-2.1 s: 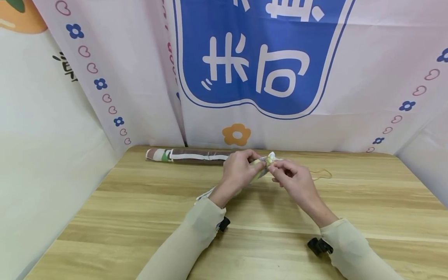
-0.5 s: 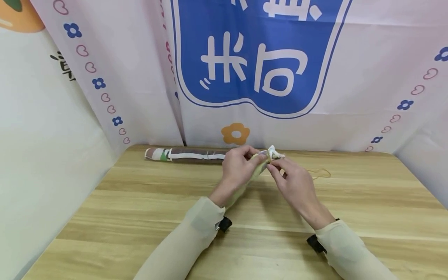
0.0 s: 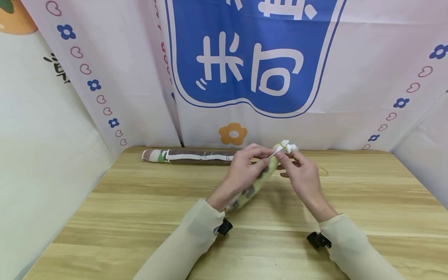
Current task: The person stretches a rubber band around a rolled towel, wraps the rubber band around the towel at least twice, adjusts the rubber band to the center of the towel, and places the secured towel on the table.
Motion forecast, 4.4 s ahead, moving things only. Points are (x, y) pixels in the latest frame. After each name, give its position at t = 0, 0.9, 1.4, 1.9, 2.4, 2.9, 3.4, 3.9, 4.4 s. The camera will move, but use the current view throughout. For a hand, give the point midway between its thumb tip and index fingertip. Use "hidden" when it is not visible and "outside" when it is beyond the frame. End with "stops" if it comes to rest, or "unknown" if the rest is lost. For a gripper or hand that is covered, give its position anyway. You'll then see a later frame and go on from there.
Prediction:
yellow and gray rolled towel: (256, 184) (271, 212) (268, 216) (265, 211) (275, 210) (274, 202) (252, 200) (255, 200) (262, 198)
yellow rubber band: (283, 147) (275, 162) (271, 168) (266, 163) (263, 162) (274, 151) (275, 152) (270, 152) (282, 148)
left hand: (266, 155) (266, 159) (263, 163) (256, 156) (254, 154) (259, 153) (259, 160) (257, 159) (262, 157)
right hand: (270, 154) (265, 171) (260, 176) (257, 175) (256, 174) (266, 163) (267, 161) (266, 162) (273, 156)

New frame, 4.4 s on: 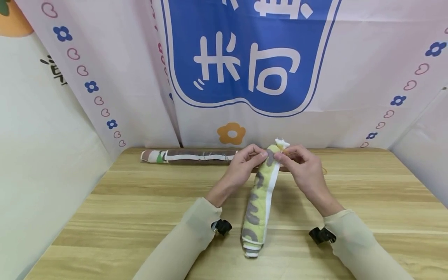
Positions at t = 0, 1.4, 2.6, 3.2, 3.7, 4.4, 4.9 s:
yellow and gray rolled towel: (260, 198) (256, 199) (258, 195) (257, 193) (259, 192) (259, 193) (257, 189)
left hand: (260, 156) (265, 164) (265, 165) (265, 165) (266, 167) (265, 164) (266, 159)

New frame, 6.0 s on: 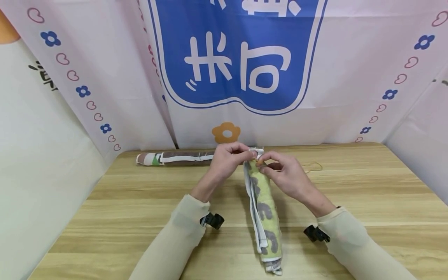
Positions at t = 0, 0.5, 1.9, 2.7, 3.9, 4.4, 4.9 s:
yellow and gray rolled towel: (262, 207) (263, 204) (262, 196) (256, 193) (273, 208) (273, 207) (267, 200)
yellow rubber band: (257, 163) (255, 159) (268, 148) (267, 146) (260, 158) (254, 158) (246, 160)
left hand: (248, 154) (246, 151) (255, 156) (250, 149) (250, 154) (244, 154) (239, 149)
right hand: (253, 166) (253, 167) (263, 154) (260, 155) (251, 171) (249, 173) (247, 168)

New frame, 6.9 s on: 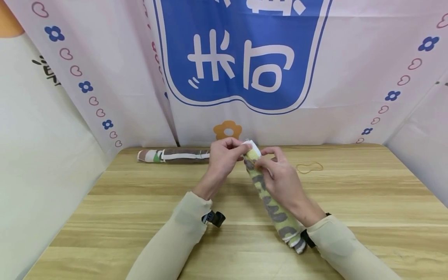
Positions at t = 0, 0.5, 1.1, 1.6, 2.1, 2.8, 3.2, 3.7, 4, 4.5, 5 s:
yellow and gray rolled towel: (270, 200) (268, 195) (266, 198) (263, 198) (263, 197) (271, 194) (269, 195) (267, 192) (269, 193) (268, 192) (269, 189)
yellow rubber band: (253, 159) (258, 155) (256, 157) (252, 160) (251, 159) (261, 151) (259, 151) (256, 149) (258, 149) (258, 148) (252, 153)
right hand: (251, 168) (253, 167) (248, 168) (249, 170) (247, 167) (254, 162) (252, 162) (250, 158) (252, 158) (252, 157) (249, 159)

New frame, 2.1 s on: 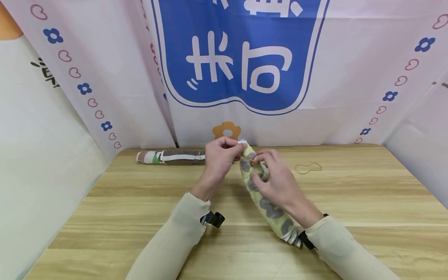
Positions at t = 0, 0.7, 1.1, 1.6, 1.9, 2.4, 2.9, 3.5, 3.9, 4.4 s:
yellow and gray rolled towel: (262, 198) (269, 195) (268, 195) (266, 193) (268, 193) (267, 193) (267, 189) (266, 190) (270, 183) (263, 190)
yellow rubber band: (250, 159) (260, 151) (258, 151) (255, 149) (257, 149) (256, 149) (250, 153) (255, 151) (260, 146) (255, 150)
left hand: (238, 145) (247, 147) (244, 148) (242, 146) (243, 146) (242, 145) (240, 143) (242, 141) (249, 138) (248, 141)
right hand: (246, 168) (252, 163) (251, 163) (249, 159) (251, 159) (250, 157) (248, 160) (247, 159) (255, 153) (250, 156)

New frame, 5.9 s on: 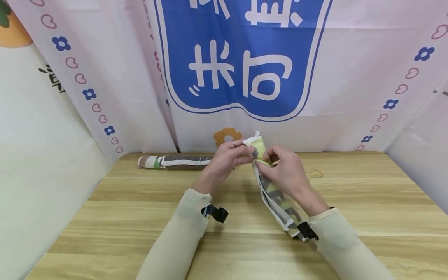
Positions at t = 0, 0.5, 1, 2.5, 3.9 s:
yellow and gray rolled towel: (271, 191) (270, 194) (267, 192) (265, 188) (262, 183)
yellow rubber band: (261, 160) (256, 163) (254, 160) stops

